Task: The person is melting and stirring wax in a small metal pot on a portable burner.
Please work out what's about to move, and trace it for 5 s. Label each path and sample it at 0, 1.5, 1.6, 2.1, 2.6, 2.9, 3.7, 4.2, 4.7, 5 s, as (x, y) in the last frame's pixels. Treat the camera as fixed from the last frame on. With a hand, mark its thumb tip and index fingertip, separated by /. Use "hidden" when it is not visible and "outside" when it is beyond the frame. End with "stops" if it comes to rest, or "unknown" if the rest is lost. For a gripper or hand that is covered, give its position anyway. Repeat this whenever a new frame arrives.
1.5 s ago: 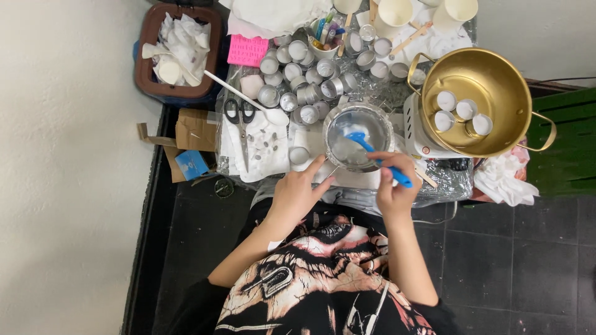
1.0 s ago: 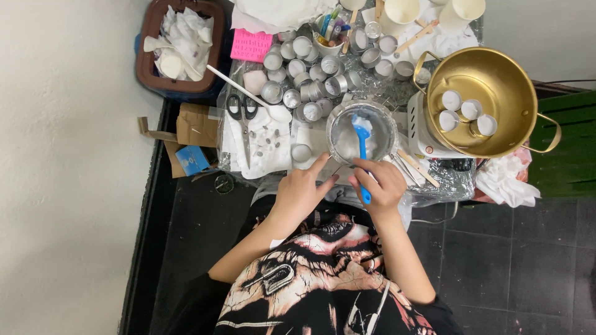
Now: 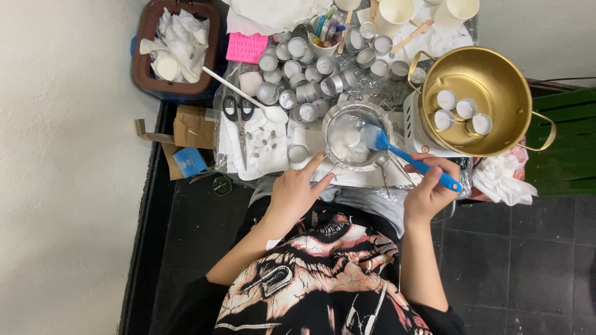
blue silicone spatula: (410, 159) (396, 164) (395, 164) (402, 155) (411, 169) (403, 166) (384, 157) (399, 164) (398, 149) (409, 163)
right hand: (437, 167)/(429, 162) (436, 153)/(413, 162) (438, 156)/(416, 165) (435, 160)/(421, 163) (442, 171)/(439, 169) (411, 160)/(415, 161) (401, 164)/(400, 161) (414, 158)/(414, 159) (407, 150)/(413, 149) (427, 160)/(429, 159)

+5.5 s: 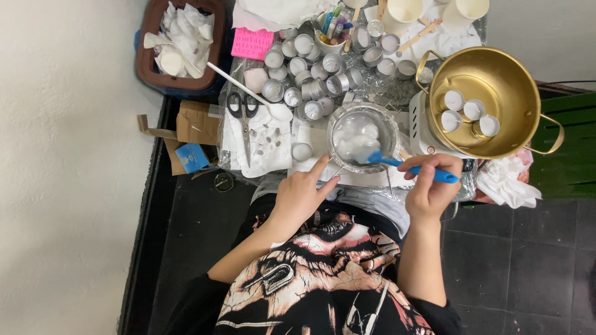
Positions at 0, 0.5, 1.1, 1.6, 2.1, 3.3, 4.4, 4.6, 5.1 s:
blue silicone spatula: (410, 167) (406, 167) (401, 160) (399, 156) (410, 160) (406, 146) stops
metal tweezers: hidden hidden hidden hidden hidden (412, 175) (354, 132) (351, 132) (349, 134)
left hand: (336, 180)/(325, 156) (337, 180)/(325, 156) (338, 180)/(325, 156) (338, 180)/(326, 156) (337, 180)/(325, 156) (352, 208)/(343, 171) (356, 216)/(352, 187) stops
right hand: (428, 164)/(431, 162) (427, 167)/(426, 164) (444, 168)/(435, 164) (446, 168)/(435, 162) (443, 176)/(438, 171) (396, 182)/(403, 175) (353, 133)/(358, 128) (352, 133)/(358, 130) (350, 133)/(355, 132)

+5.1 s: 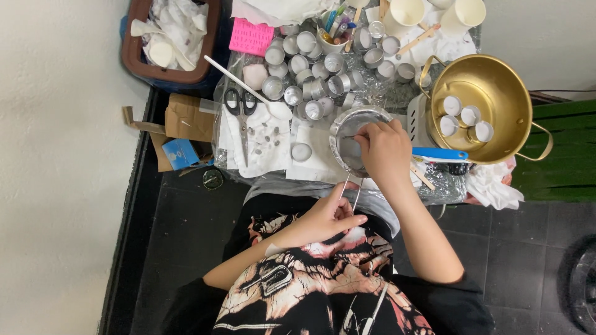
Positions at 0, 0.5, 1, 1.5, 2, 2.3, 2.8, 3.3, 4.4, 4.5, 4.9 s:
metal tweezers: (357, 138) (364, 141) (368, 141) (389, 154) (397, 164) (400, 166) stops
left hand: (363, 221)/(357, 190) (362, 221)/(356, 190) (362, 223)/(357, 192) (354, 213)/(349, 186) (354, 221)/(353, 207) (349, 209)/(344, 205) (355, 217)/(353, 206) (356, 218)/(354, 208) (356, 216)/(354, 209) (353, 215)/(352, 205) (351, 214)/(350, 202)
right hand: (358, 137)/(363, 137) (369, 138)/(373, 138) (370, 145)/(375, 140) (392, 158)/(394, 153) (400, 162)/(403, 161) (404, 166)/(408, 165) (403, 167)/(407, 166) (402, 170)/(405, 168) (408, 171)/(411, 170) stops

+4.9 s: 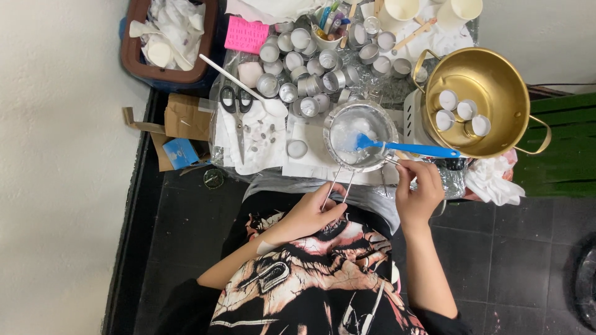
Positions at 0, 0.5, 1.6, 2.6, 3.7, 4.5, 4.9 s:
metal tweezers: (396, 163) (394, 164) (347, 164) (379, 164) (447, 164) (379, 172) (376, 171)
white paper cup: (399, 9) (399, 9) (399, 9) (399, 9) (411, 13) (354, 165) (352, 167)
left hand: (344, 209)/(343, 197) (344, 210)/(344, 199) (332, 199)/(330, 204) (302, 178)/(303, 176) (406, 40)/outside (349, 188)/(356, 152) (349, 190)/(348, 157)
right hand: (400, 164)/(403, 164) (397, 165)/(399, 164) (342, 163)/(345, 160) (380, 163)/(385, 164) (451, 169)/(461, 167) (379, 177)/(384, 167) (378, 175)/(382, 167)

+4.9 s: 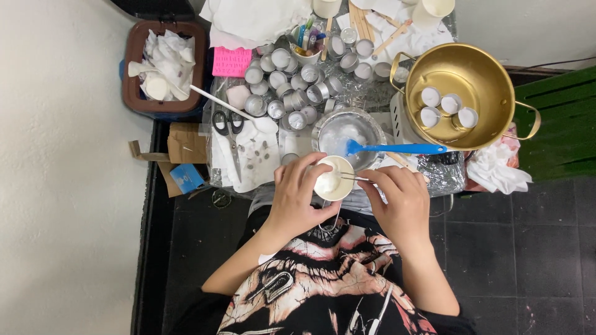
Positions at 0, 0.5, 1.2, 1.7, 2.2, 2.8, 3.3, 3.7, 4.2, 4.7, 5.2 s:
metal tweezers: (359, 179) (356, 182) (391, 152) (409, 173) (419, 190) (434, 214) (420, 219) (418, 200) (443, 173) (419, 193) (457, 183)
white paper cup: (332, 178) (334, 179) (300, 175) (309, 181) (308, 167) (302, 164) stops
left hand: (337, 200)/(329, 168) (338, 202)/(327, 166) (309, 194)/(281, 155) (316, 199)/(297, 162) (315, 183)/(297, 148) (310, 180)/(289, 145) (318, 190)/(288, 146) (341, 221)/(335, 198) (338, 219)/(336, 199) stops
right hand: (362, 182)/(363, 174) (362, 189)/(361, 179) (386, 155)/(396, 148) (413, 174)/(413, 180) (410, 149)/(427, 159) (417, 163)/(434, 183) (410, 160)/(427, 188) (408, 152)/(422, 177) (420, 144)/(431, 164) (407, 143)/(424, 165) (424, 156)/(433, 170)

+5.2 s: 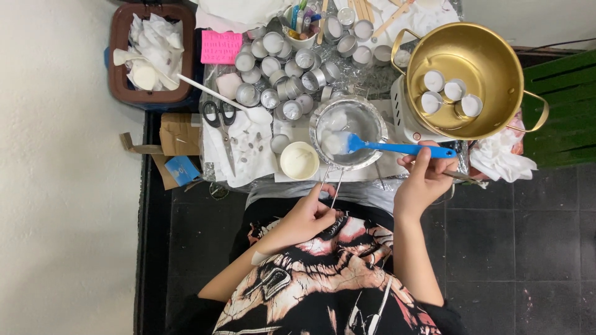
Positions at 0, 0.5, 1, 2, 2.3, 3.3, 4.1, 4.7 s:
blue silicone spatula: (396, 148) (393, 146) (396, 160) (396, 155) (392, 163) (404, 164) (386, 152) (398, 143)
metal tweezers: (460, 177) (463, 182) (464, 207) (456, 198) (453, 213) (457, 214) (441, 183) (450, 171)
right hand: (426, 149)/(436, 164) (433, 156)/(431, 164) (429, 173)/(437, 178) (426, 169)/(428, 164) (422, 183)/(426, 182) (421, 175)/(438, 177) (401, 152)/(420, 156) (413, 147)/(432, 155)

